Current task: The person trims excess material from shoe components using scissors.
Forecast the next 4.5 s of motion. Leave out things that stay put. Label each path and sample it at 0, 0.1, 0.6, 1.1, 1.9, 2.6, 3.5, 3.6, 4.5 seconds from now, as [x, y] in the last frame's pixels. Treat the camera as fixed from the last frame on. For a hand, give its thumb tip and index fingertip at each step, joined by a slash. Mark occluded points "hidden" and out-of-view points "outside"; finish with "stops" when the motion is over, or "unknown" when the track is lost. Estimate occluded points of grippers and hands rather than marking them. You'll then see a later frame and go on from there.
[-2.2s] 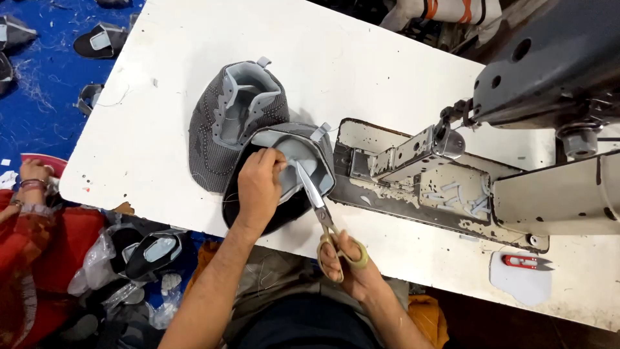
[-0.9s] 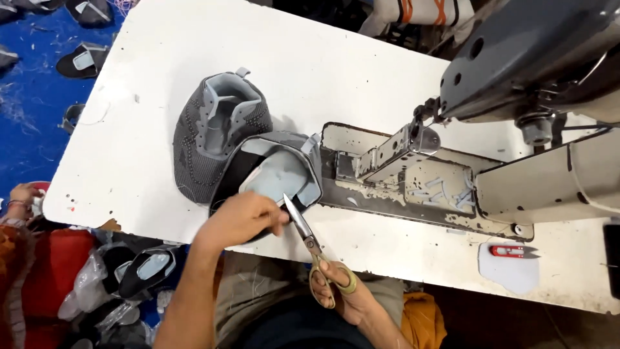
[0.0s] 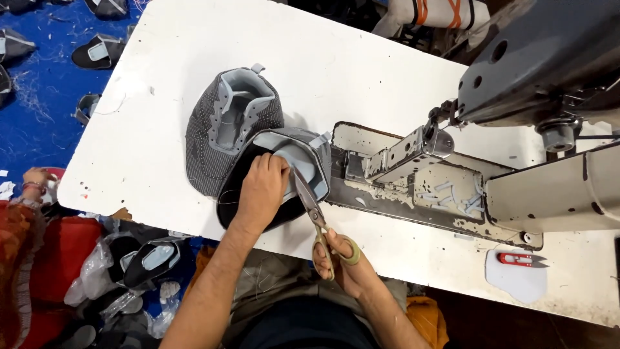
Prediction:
scissors with brass handles: [317, 215] [316, 216] [315, 223] [315, 225] [320, 230] [316, 226] [320, 229] [320, 232] [335, 239]
grey knit shoe upper: [279, 177] [278, 178] [277, 179] [269, 181] [272, 183] [280, 183] [294, 202] [289, 199] [294, 186]
left hand: [288, 172]/[282, 169] [288, 172]/[282, 169] [283, 173]/[278, 169] [276, 171]/[270, 168] [267, 169]/[266, 166] [284, 173]/[281, 171] [284, 236]/[280, 216] [270, 222]/[268, 205] [297, 257]/[291, 245]
right hand: [330, 228]/[324, 254] [330, 228]/[325, 251] [343, 229]/[326, 260] [339, 232]/[326, 260] [339, 245]/[329, 269] [338, 235]/[327, 265] [330, 242]/[326, 265] [330, 248]/[328, 270] [339, 258]/[338, 279]

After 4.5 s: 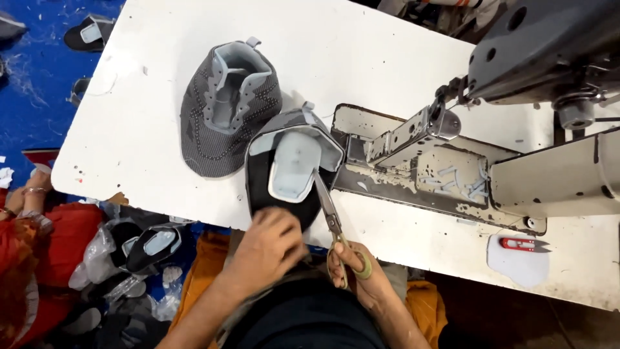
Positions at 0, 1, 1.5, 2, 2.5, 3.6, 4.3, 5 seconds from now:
scissors with brass handles: [334, 224] [334, 241] [326, 237] [317, 252] [316, 250] [330, 244] [328, 238] [329, 236]
grey knit shoe upper: [293, 170] [296, 164] [299, 160] [300, 161] [299, 162] [293, 164] [284, 186] [289, 189]
left hand: [296, 241]/[290, 229] [265, 194]/[276, 188] [281, 216]/[279, 199] [270, 199]/[269, 196] [269, 200]/[269, 197] [312, 158]/[303, 127] [293, 194]/[303, 191] [268, 219]/[248, 205]
right hand: [338, 242]/[337, 263] [337, 268]/[335, 285] [337, 258]/[336, 280] [355, 269]/[332, 289] [340, 269]/[336, 291] [334, 268]/[335, 285] [335, 260]/[329, 273] [322, 260]/[326, 275]

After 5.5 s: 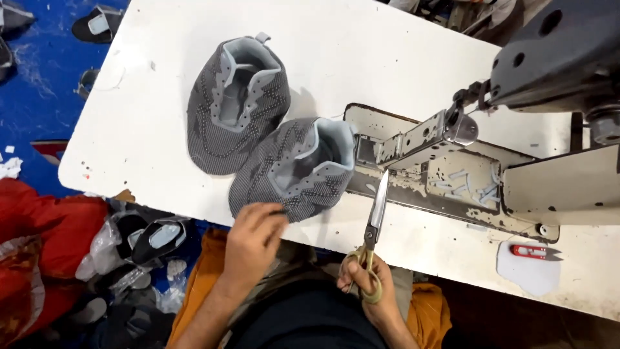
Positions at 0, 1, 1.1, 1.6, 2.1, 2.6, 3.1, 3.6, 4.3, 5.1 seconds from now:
scissors with brass handles: [371, 236] [354, 228] [352, 228] [351, 231] [369, 215] [377, 214] [353, 234] [332, 227] [339, 243] [322, 252]
grey knit shoe upper: [293, 172] [296, 171] [294, 170] [300, 171] [333, 137] stops
grey knit shoe upper: hidden outside outside outside outside outside [0, 335] [100, 274] [248, 182] [228, 181]
light blue shoe tongue: hidden outside outside outside outside outside [20, 319] [80, 281] [230, 186] [233, 179]
left hand: [286, 226]/[283, 214] [279, 208]/[274, 200] [279, 205]/[275, 195] [278, 195]/[268, 195] [113, 216]/[129, 213] [43, 252]/[15, 285] [86, 286]/[75, 288] unknown
right hand: [350, 262]/[352, 272] [356, 254]/[355, 263] [355, 253]/[355, 262] [373, 249]/[357, 266] [376, 235]/[368, 250] [380, 230]/[372, 246] [355, 256]/[348, 268] [331, 256]/[334, 263] [337, 273]/[336, 274] [320, 282]/[328, 282]

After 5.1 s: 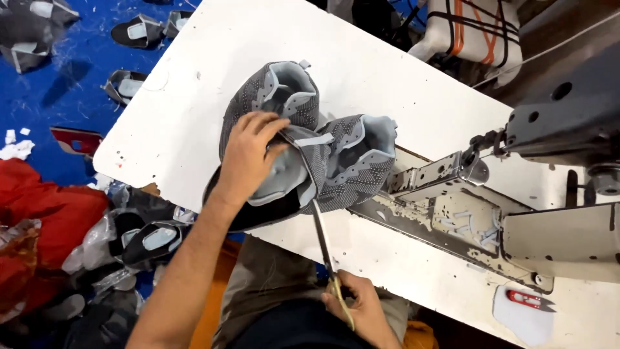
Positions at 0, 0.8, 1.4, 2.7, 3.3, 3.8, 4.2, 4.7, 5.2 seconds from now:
scissors with brass handles: [328, 266] [330, 235] [329, 237] [316, 257] [295, 246] [291, 245] [285, 244] [278, 242] [283, 250]
grey knit shoe upper: [269, 179] [258, 180] [257, 183] [267, 174] [263, 172] [261, 171] [258, 172] stops
light blue shoe tongue: [279, 178] [267, 186] [269, 185] [260, 167] [257, 166] [257, 164] [252, 165] stops
left hand: [285, 147]/[285, 121] [275, 176]/[270, 172] [278, 172]/[270, 173] [253, 192]/[247, 189] [252, 189]/[247, 187] [254, 186]/[247, 185] [254, 186]/[246, 187] [255, 192]/[248, 193] [251, 189]/[244, 189]
right hand: [323, 294]/[330, 296] [320, 267]/[325, 267] [320, 268]/[325, 268] [322, 296]/[324, 304] [328, 251]/[312, 284] [328, 249]/[311, 284] [320, 249]/[302, 284] [301, 252]/[289, 284] [297, 267]/[295, 293]

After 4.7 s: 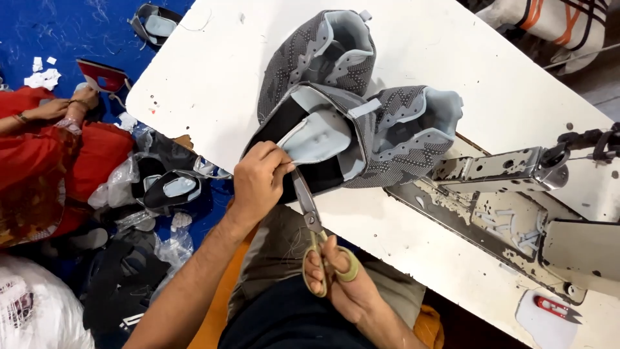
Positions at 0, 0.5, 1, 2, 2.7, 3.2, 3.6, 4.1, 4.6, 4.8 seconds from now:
light blue shoe tongue: [315, 138] [312, 137] [308, 139] [300, 135] [304, 136] [297, 133] [304, 136] [303, 135] [314, 136] [313, 135]
left hand: [291, 163]/[285, 163] [287, 158]/[281, 158] [288, 164]/[281, 155] [282, 158]/[274, 154] [283, 158]/[276, 156] [279, 155]/[272, 155] [282, 156]/[274, 156] [284, 156]/[275, 157] [288, 165]/[282, 165] [285, 162]/[277, 163]
right hand: [336, 234]/[319, 264] [327, 248]/[321, 272] [345, 242]/[328, 272] [329, 232]/[320, 265] [335, 233]/[322, 263] [324, 244]/[318, 267] [340, 238]/[323, 270] [335, 236]/[321, 267] [324, 240]/[309, 266] [322, 244]/[312, 267]

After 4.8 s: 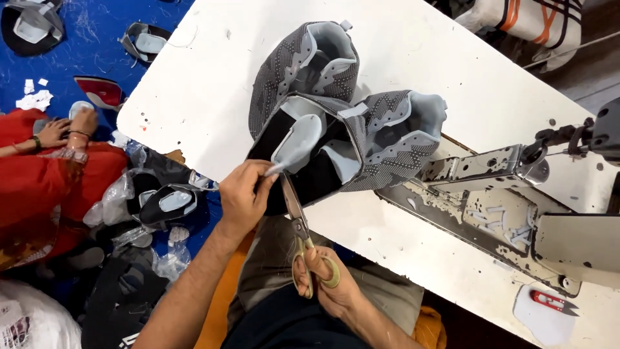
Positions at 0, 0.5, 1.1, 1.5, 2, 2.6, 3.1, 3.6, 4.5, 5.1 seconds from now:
scissors with brass handles: [300, 228] [316, 230] [307, 225] [306, 222] [307, 226] [434, 237] [379, 244] [394, 240] [380, 215] [387, 218]
grey knit shoe upper: [304, 150] [301, 151] [310, 154] [310, 153] [312, 157] [313, 154] [302, 153] [314, 158] [327, 176] [330, 176]
light blue shoe tongue: [296, 142] [309, 152] [288, 136] [292, 139] [242, 128] [244, 95] stops
left hand: [275, 170]/[267, 171] [285, 177]/[277, 157] [276, 159]/[268, 152] [279, 162]/[272, 158] [245, 151]/[247, 144] [312, 210]/[281, 161] [270, 182]/[263, 176] [298, 191]/[296, 172] [334, 209]/[323, 199] [331, 206]/[332, 200]
right hand: [313, 249]/[306, 272] [330, 250]/[322, 275] [326, 239]/[312, 269] [320, 234]/[311, 267] [318, 244]/[315, 271] [412, 254]/[404, 264] [357, 267]/[359, 268] [372, 260]/[372, 267] [340, 236]/[350, 239] [347, 235]/[355, 236]

